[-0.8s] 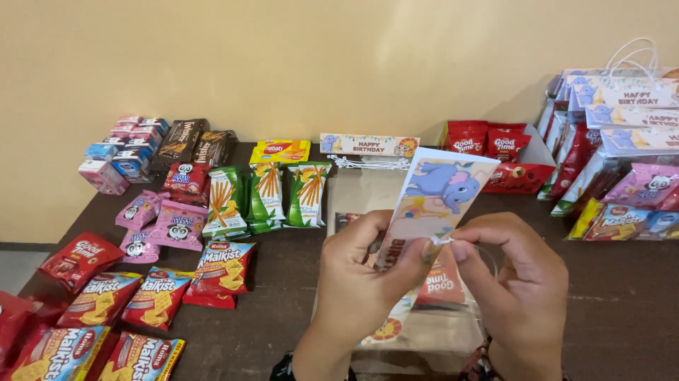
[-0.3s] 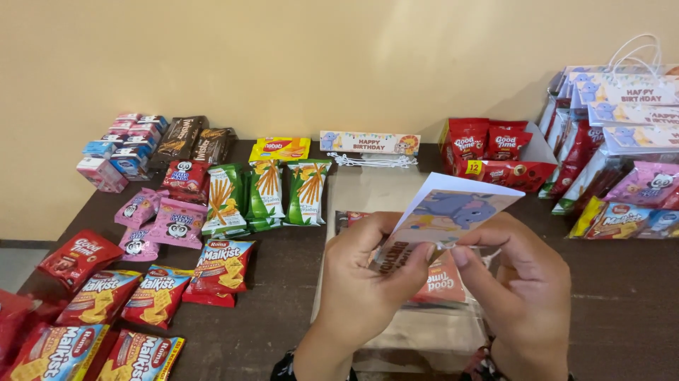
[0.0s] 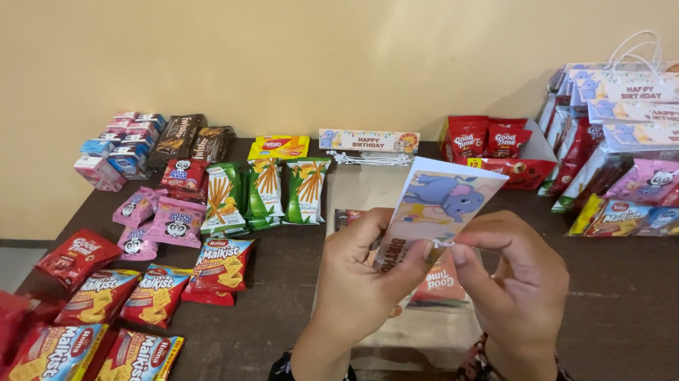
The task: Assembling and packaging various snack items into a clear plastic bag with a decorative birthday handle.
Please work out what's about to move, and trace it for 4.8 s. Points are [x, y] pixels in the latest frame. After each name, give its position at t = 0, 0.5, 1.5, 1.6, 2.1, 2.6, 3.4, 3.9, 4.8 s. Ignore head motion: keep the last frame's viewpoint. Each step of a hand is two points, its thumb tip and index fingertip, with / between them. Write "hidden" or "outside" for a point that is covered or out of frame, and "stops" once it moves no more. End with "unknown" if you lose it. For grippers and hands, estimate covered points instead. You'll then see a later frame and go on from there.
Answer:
folded Happy Birthday header card: [418, 231] [427, 222] [435, 152] [374, 143] [366, 141] [406, 150] [441, 154] [449, 159] [484, 174]
white plastic handle: [486, 254] [498, 244] [515, 196] [465, 173] [455, 181] [531, 184] [561, 202] [569, 206] [587, 206]
left hand: [425, 242]/[422, 229] [434, 244]/[432, 221] [424, 225]/[430, 210] [395, 210]/[397, 188] [386, 209]/[391, 181] [404, 217]/[417, 208] [419, 229]/[430, 227] [425, 232]/[435, 231] [440, 240]/[445, 232]
right hand: [460, 242]/[461, 244] [471, 234]/[470, 230] [527, 212]/[514, 204] [501, 219]/[485, 216] [466, 243]/[456, 228] [477, 244]/[487, 232] [479, 240]/[498, 234] [471, 249]/[491, 240] [463, 236]/[483, 229]

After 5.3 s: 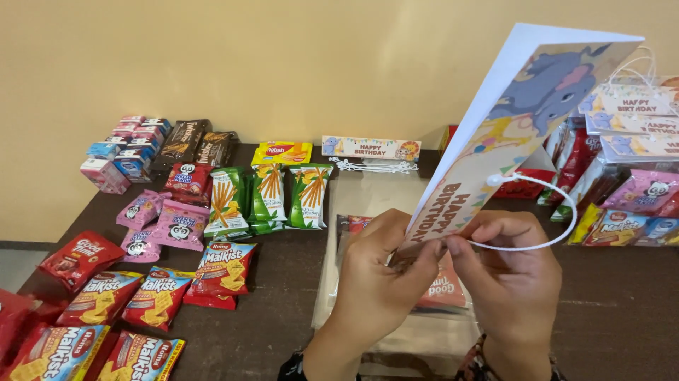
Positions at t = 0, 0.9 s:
folded Happy Birthday header card: [470, 178] [460, 188]
white plastic handle: [574, 215] [563, 223]

